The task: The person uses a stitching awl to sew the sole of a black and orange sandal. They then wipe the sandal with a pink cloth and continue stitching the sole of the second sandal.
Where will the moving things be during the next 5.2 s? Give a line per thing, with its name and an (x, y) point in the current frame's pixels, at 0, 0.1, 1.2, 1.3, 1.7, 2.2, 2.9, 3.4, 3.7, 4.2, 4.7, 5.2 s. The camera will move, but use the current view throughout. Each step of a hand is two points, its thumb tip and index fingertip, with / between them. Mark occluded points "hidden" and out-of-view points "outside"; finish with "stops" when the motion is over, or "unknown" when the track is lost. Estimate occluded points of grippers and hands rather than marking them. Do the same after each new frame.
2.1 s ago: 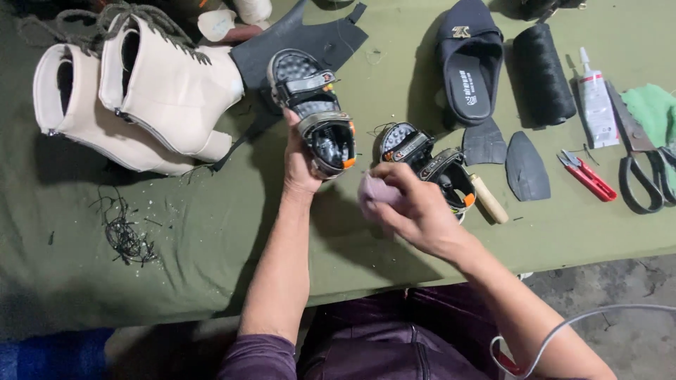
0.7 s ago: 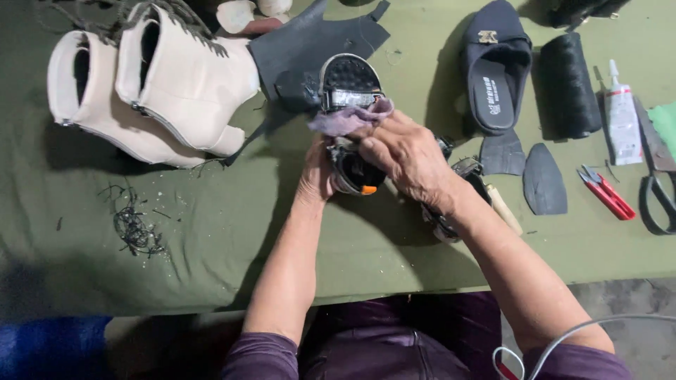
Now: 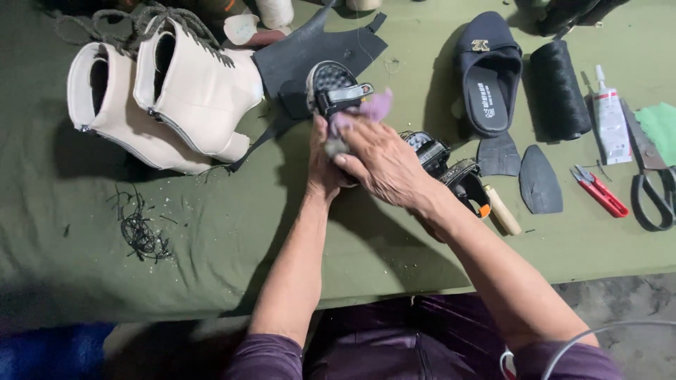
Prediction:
black and orange child's sandal: (338, 111) (347, 110) (336, 114) (343, 118) (344, 117) (337, 118) (354, 133) (354, 144) (355, 142) (358, 157) (362, 149) (326, 137)
pink cloth: (361, 114) (365, 116) (346, 174) (348, 191) (352, 195) (347, 200) (392, 170) (376, 155) (378, 128) (337, 109) (353, 71) (385, 203)
left hand: (326, 119)/(334, 107) (332, 118)/(343, 107) (327, 110)/(354, 108) (329, 111)/(353, 109) (335, 108)/(352, 107) (328, 112)/(341, 112) (346, 111)/(365, 112) (351, 115)/(356, 110) (353, 123)/(351, 114) (348, 137)/(336, 129) (357, 139)/(346, 130) (322, 123)/(299, 117)
right hand: (331, 159)/(339, 135) (342, 155)/(347, 133) (326, 186)/(343, 142) (323, 182)/(338, 131) (333, 185)/(342, 135) (326, 183)/(338, 130) (397, 163)/(406, 111) (382, 87)/(380, 55) (374, 135)/(379, 100) (349, 122)/(341, 107) (374, 88)/(361, 77) (389, 199)/(385, 183)

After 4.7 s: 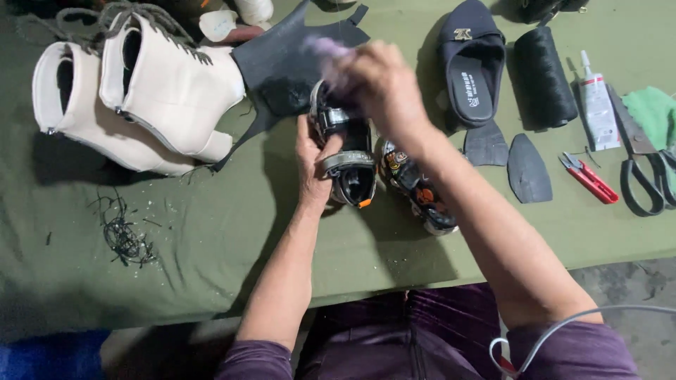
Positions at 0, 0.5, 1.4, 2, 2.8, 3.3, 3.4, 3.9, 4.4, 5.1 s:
black and orange child's sandal: (344, 142) (309, 131) (327, 145) (341, 140) (337, 141) (345, 142) (351, 145) (309, 169) (309, 169) (348, 137)
pink cloth: (331, 61) (370, 198) (285, 192) (317, 210) (308, 185) (310, 142) (326, 137) (303, 229) (357, 164) (361, 151)
left hand: (339, 132)/(327, 123) (303, 117)/(281, 112) (288, 186)/(257, 168) (313, 223)/(319, 223) (299, 185)/(301, 187) (308, 143)/(313, 140) (331, 157)/(333, 148) (307, 231)/(294, 227) (292, 183)/(267, 172) (343, 164)/(330, 113)
right hand: (353, 79)/(338, 67) (375, 192)/(370, 176) (336, 194)/(339, 165) (361, 163)/(370, 157) (356, 169)/(370, 160) (359, 172)/(370, 166) (357, 172)/(369, 163) (345, 210)/(348, 173) (363, 170)/(371, 133) (360, 152)/(351, 136)

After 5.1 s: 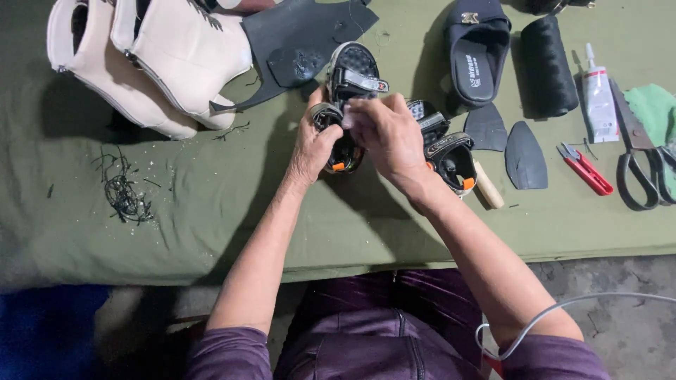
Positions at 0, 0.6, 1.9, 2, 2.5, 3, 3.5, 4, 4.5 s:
black and orange child's sandal: (346, 108) (334, 104) (349, 122) (343, 111) (327, 111) (308, 106) (335, 110) (339, 111) (317, 107)
pink cloth: (357, 118) (340, 104) (365, 41) (383, 31) (339, 98) (331, 192) (355, 199) (355, 199) (351, 184)
left hand: (340, 135)/(331, 84) (340, 127)/(313, 82) (320, 113)/(372, 123) (321, 116)/(364, 116) (320, 120)/(323, 110) (306, 116)/(321, 105) (320, 110)/(344, 110) (322, 114)/(329, 99) (312, 108)/(303, 92)
right hand: (357, 123)/(349, 106) (349, 116)/(342, 100) (384, 53)/(380, 23) (390, 52)/(386, 17) (376, 114)/(354, 83) (329, 199)/(330, 185) (355, 133)/(359, 107) (372, 110)/(374, 110) (360, 204)/(358, 183)

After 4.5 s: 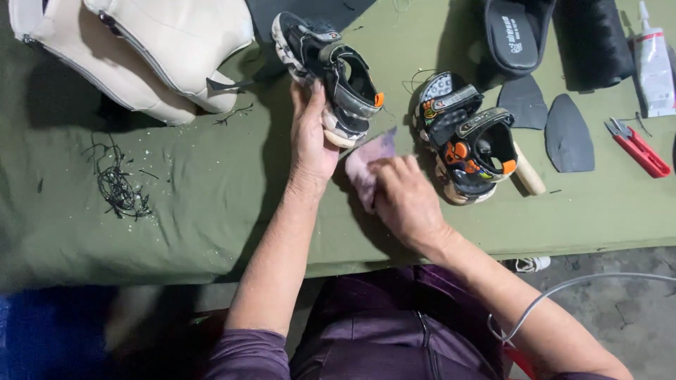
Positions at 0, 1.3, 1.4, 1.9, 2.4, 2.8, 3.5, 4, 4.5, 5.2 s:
black and orange child's sandal: (328, 79) (322, 101) stops
black and orange child's sandal: (464, 137) (458, 131) (455, 130) (440, 127) (447, 143) (449, 142) (425, 117) (426, 117) (420, 125) (449, 132)
pink cloth: (369, 169) (464, 230) (453, 223) (463, 123) (483, 134) (500, 110) (470, 189) (444, 198) (590, 136) (591, 146)
left hand: (322, 81)/(311, 63) (403, 107)/(438, 106) (405, 96)/(452, 109) (424, 99)/(420, 88) (433, 94)/(427, 95) (413, 115)/(432, 103) (367, 86)/(438, 93) (370, 73)/(394, 72) (394, 89)/(447, 106) (419, 99)/(423, 90)
right hand: (378, 191)/(376, 167) (469, 225)/(462, 209) (461, 224)/(454, 209) (450, 131)/(449, 126) (477, 141)/(467, 139) (521, 96)/(515, 83) (485, 195)/(469, 183) (425, 210)/(420, 198) (588, 140)/(579, 120) (484, 169)/(485, 159)

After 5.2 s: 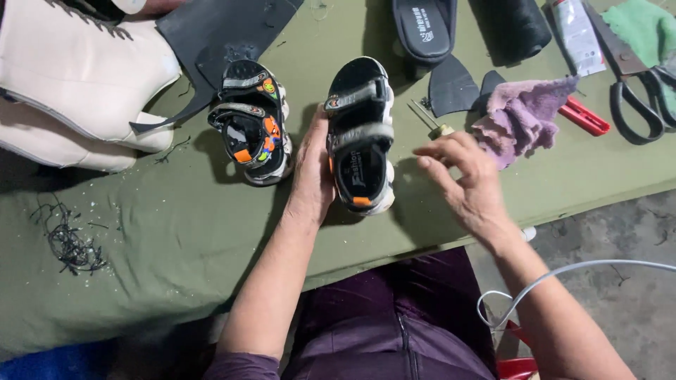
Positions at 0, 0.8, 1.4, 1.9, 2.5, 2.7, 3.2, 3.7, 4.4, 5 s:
black and orange child's sandal: (359, 135) (351, 130) (383, 148) (371, 159) (355, 190) (364, 194) (364, 202) (370, 200) (374, 227) (381, 231)
left hand: (327, 107)/(340, 96) (372, 146)/(327, 88) (381, 143)/(345, 94) (370, 146)/(330, 98) (342, 137)/(337, 114) (347, 142)/(344, 114) (348, 155)/(332, 110) (392, 207)/(387, 215) (405, 257)/(392, 257) (399, 263)/(400, 276)
right hand: (416, 162)/(415, 152) (370, 169)/(378, 144) (386, 190)/(384, 166) (378, 195)/(370, 177) (391, 174)/(380, 156) (374, 144)/(387, 125) (369, 143)/(381, 123) (414, 175)/(418, 177) (451, 232)/(444, 226) (453, 249)/(445, 234)

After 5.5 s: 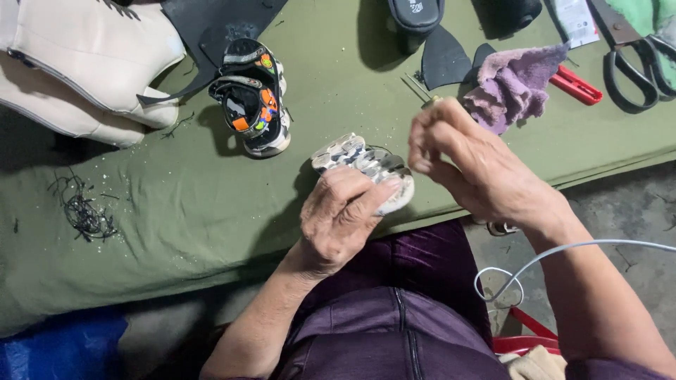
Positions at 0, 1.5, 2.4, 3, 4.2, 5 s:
black and orange child's sandal: (364, 175) (332, 149) (331, 153) (335, 154) (358, 157) (370, 158)
wooden-handled stitching awl: (433, 101) (384, 141) (357, 144) (364, 146) (403, 161) (410, 153)
left hand: (388, 195)/(392, 182) (296, 117)/(286, 110) (307, 122)/(295, 116) (312, 124)/(300, 117) (351, 149)/(344, 136) (361, 145)/(354, 136)
right hand: (415, 164)/(422, 158) (394, 168)/(380, 129) (371, 170)/(351, 137) (379, 171)/(358, 137) (422, 193)/(406, 159) (438, 179)/(410, 152)

